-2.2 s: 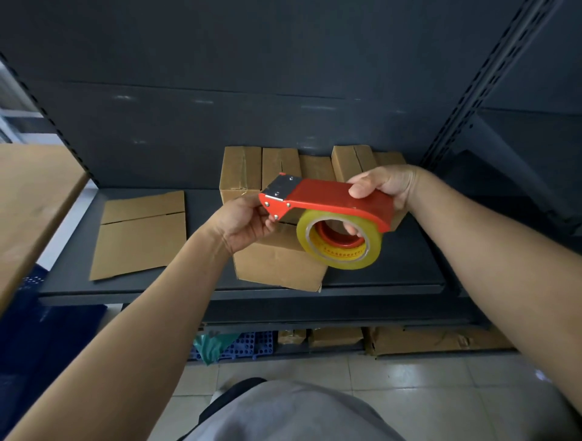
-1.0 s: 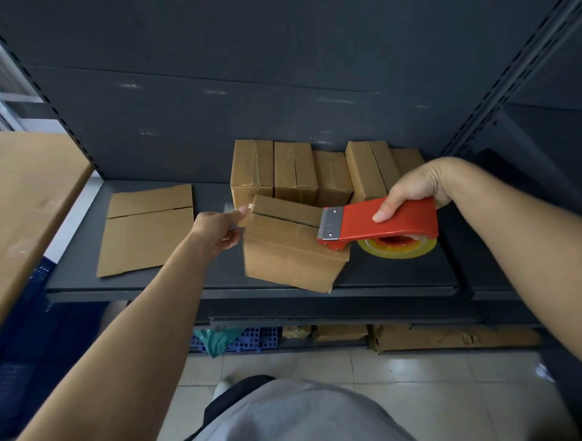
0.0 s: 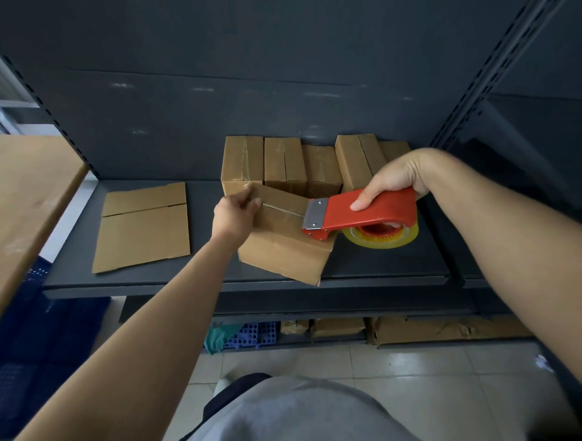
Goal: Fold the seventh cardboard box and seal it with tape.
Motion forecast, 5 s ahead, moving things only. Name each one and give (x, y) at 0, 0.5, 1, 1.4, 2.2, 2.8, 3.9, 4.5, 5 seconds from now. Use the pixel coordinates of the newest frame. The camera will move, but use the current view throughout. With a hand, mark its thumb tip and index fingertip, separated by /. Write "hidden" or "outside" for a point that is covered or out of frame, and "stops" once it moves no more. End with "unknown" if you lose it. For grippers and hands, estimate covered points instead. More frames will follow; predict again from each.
red tape dispenser with yellowish tape roll: (366, 216) (370, 221) (379, 229) (430, 246) (389, 255) (379, 261) (366, 246) stops
left hand: (255, 194)/(246, 181) (292, 190)/(299, 177) (310, 204)/(294, 179) (323, 217)/(296, 178) (319, 214)/(295, 181) (325, 217)/(298, 184) (295, 199)/(282, 177) (258, 193)/(250, 202) (256, 192)/(252, 199)
right hand: (353, 211)/(363, 221) (356, 214)/(365, 225) (371, 224)/(375, 239) (417, 247)/(422, 257) (367, 263)/(383, 258) (359, 251)/(371, 245) (325, 224)/(329, 234) (327, 225)/(326, 233) (321, 233)/(323, 246)

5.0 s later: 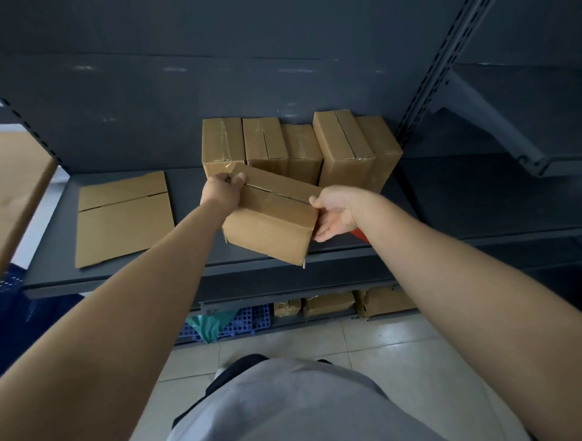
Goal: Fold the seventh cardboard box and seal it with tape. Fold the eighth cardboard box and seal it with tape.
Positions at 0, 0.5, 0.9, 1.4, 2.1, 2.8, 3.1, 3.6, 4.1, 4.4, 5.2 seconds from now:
larger brown cardboard box: (268, 214) (226, 231) (175, 188) (180, 165) stops
small foldable brown cardboard box: (124, 216) (124, 216) (124, 216) (124, 216) (134, 218) (137, 234) (185, 242) (267, 209) (279, 210) (279, 211) (283, 208)
left hand: (240, 170)/(236, 179) (186, 169)/(181, 181) (149, 162)/(106, 151) (154, 158)/(148, 147) (96, 239)/(75, 238) (90, 260)/(70, 268) (121, 192)/(83, 201) (224, 166)/(203, 173) (242, 173)/(221, 177) (249, 172)/(221, 175) (258, 187)/(232, 167)
right hand: (308, 205)/(310, 219) (255, 201)/(264, 210) (197, 192)/(203, 194) (193, 177)/(195, 175) (154, 234)/(179, 224) (169, 234)/(168, 228) (213, 198)/(202, 192) (304, 169)/(300, 170) (312, 168)/(326, 167) (312, 169)/(325, 167) (319, 162)/(318, 170)

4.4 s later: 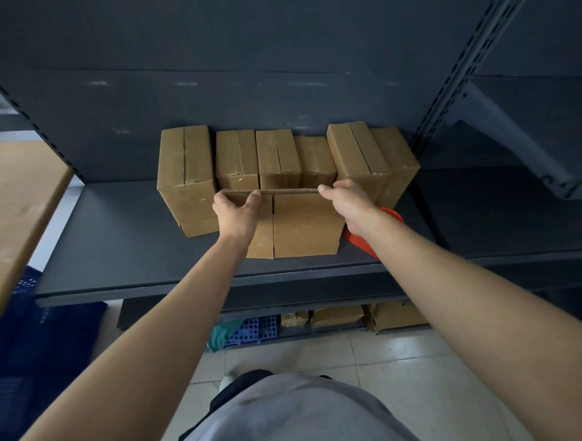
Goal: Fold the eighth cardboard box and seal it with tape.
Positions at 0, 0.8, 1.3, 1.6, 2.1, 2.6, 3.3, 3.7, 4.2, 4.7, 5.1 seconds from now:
small foldable brown cardboard box: (286, 224) (291, 221) (294, 221) (296, 224) (295, 225) (299, 226) (298, 227) (296, 228) (295, 229) (296, 234) (297, 236)
left hand: (256, 188)/(228, 189) (264, 203)/(240, 182) (265, 201)/(248, 177) (274, 198)/(256, 174) (263, 195)/(258, 183) (266, 204)/(273, 186) (274, 210)/(270, 187) (276, 215)/(272, 189) (278, 224)/(263, 189) (274, 196)/(265, 187) (283, 224)/(283, 198)
right hand: (320, 185)/(334, 182) (328, 178)/(327, 185) (329, 189)/(320, 192) (332, 200)/(323, 193) (331, 201)/(322, 193) (321, 209)/(321, 193) (317, 210)/(317, 193) (316, 209)/(319, 189) (329, 167)/(326, 190) (322, 206)/(309, 197) (317, 211)/(307, 198)

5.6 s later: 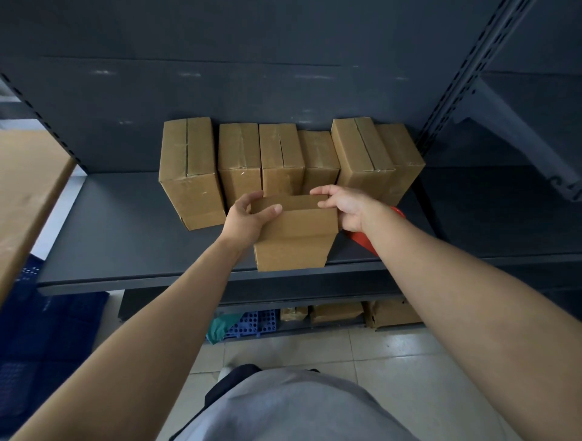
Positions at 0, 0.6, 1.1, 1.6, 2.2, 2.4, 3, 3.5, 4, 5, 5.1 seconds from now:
red tape dispenser with yellowish tape roll: (369, 233) (369, 233) (369, 233) (369, 233) (369, 233) (369, 233) (406, 221) (409, 225) (484, 174) (384, 137) (377, 139)
small foldable brown cardboard box: (294, 232) (294, 230) (290, 232) (291, 234) (295, 227) (295, 226) (305, 227) (308, 225) (307, 226) (294, 231) (294, 231)
left hand: (281, 204)/(264, 190) (259, 199)/(267, 196) (260, 205)/(267, 197) (265, 205)/(267, 201) (274, 191)/(275, 189) (275, 191)/(279, 186) (307, 203)/(299, 192) (303, 196)/(301, 199) (303, 197)/(302, 199) (269, 156)/(296, 183) (277, 172)/(287, 181)
right hand: (319, 206)/(309, 195) (305, 194)/(300, 197) (309, 187)/(305, 193) (317, 192)/(309, 194) (320, 183)/(316, 187) (320, 182)/(316, 187) (344, 232)/(372, 210) (378, 237)/(381, 225) (396, 191)/(373, 200) (351, 182)/(333, 191) (351, 183)/(332, 192)

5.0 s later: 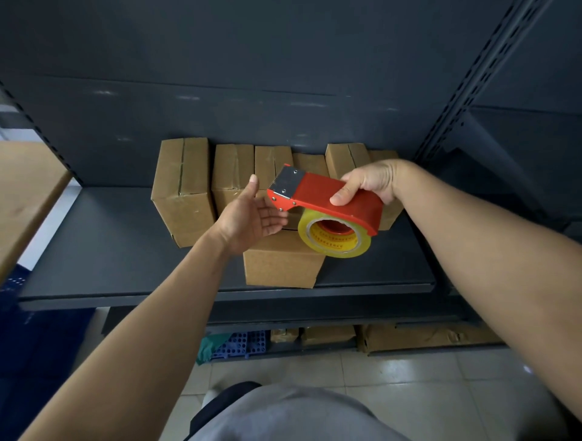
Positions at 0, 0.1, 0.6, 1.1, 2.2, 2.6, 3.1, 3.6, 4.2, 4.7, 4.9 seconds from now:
red tape dispenser with yellowish tape roll: (330, 208) (329, 209) (317, 210) (317, 215) (299, 219) (300, 218) (305, 216) (307, 208) (309, 204) (366, 205) (368, 206)
small foldable brown cardboard box: (283, 256) (283, 256) (283, 256) (283, 256) (282, 255) (285, 255) (286, 253) (286, 244) (286, 242) (282, 233) (283, 233)
left hand: (260, 179)/(286, 207) (268, 196)/(277, 205) (256, 205)/(262, 205) (231, 203)/(226, 217) (244, 225)/(241, 236) (244, 242)/(238, 239) (276, 257)/(265, 205) (277, 250)/(267, 203) (272, 249)/(268, 201) stops
right hand: (338, 211)/(322, 217) (337, 212)/(322, 218) (325, 213)/(316, 221) (317, 211)/(325, 220) (283, 215)/(296, 220) (283, 215)/(296, 219) (288, 215)/(302, 218) (295, 211)/(305, 214) (306, 204)/(316, 212) (361, 214)/(369, 213) (358, 213)/(370, 218)

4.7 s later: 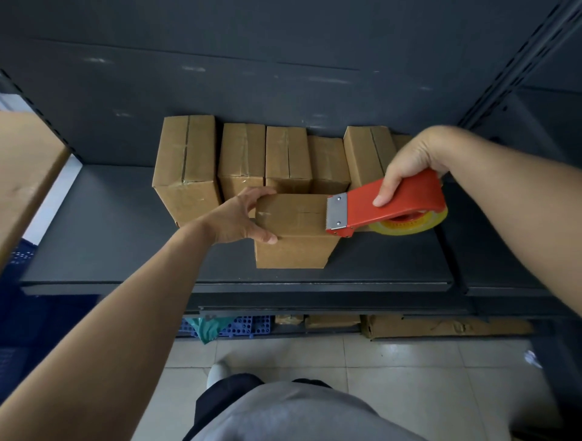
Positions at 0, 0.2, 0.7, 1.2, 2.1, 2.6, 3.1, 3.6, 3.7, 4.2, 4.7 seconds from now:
red tape dispenser with yellowish tape roll: (392, 206) (393, 207) (392, 210) (405, 220) (391, 244) (381, 254) (392, 240) (402, 241) stops
small foldable brown cardboard box: (294, 230) (295, 230) (299, 230) (303, 232) (310, 235) (307, 234) (309, 233) (305, 233) (305, 232) (298, 231) (289, 241)
left hand: (275, 245)/(277, 194) (279, 244)/(279, 193) (327, 242)/(318, 188) (323, 241)/(321, 189) (319, 208)/(321, 192) (319, 208)/(322, 194) (319, 209)/(319, 195) (301, 202)/(308, 179) (294, 199)/(283, 176) (266, 198)/(262, 200) (263, 203)/(243, 210)
right hand: (386, 215)/(392, 212) (382, 214)/(392, 217) (379, 213)/(389, 217) (397, 221)/(404, 228) (372, 255)/(386, 243) (368, 264)/(381, 248) (385, 256)/(400, 246) (333, 196)/(335, 202) (335, 201)/(330, 212) (338, 205)/(336, 215) (327, 217)/(321, 207)

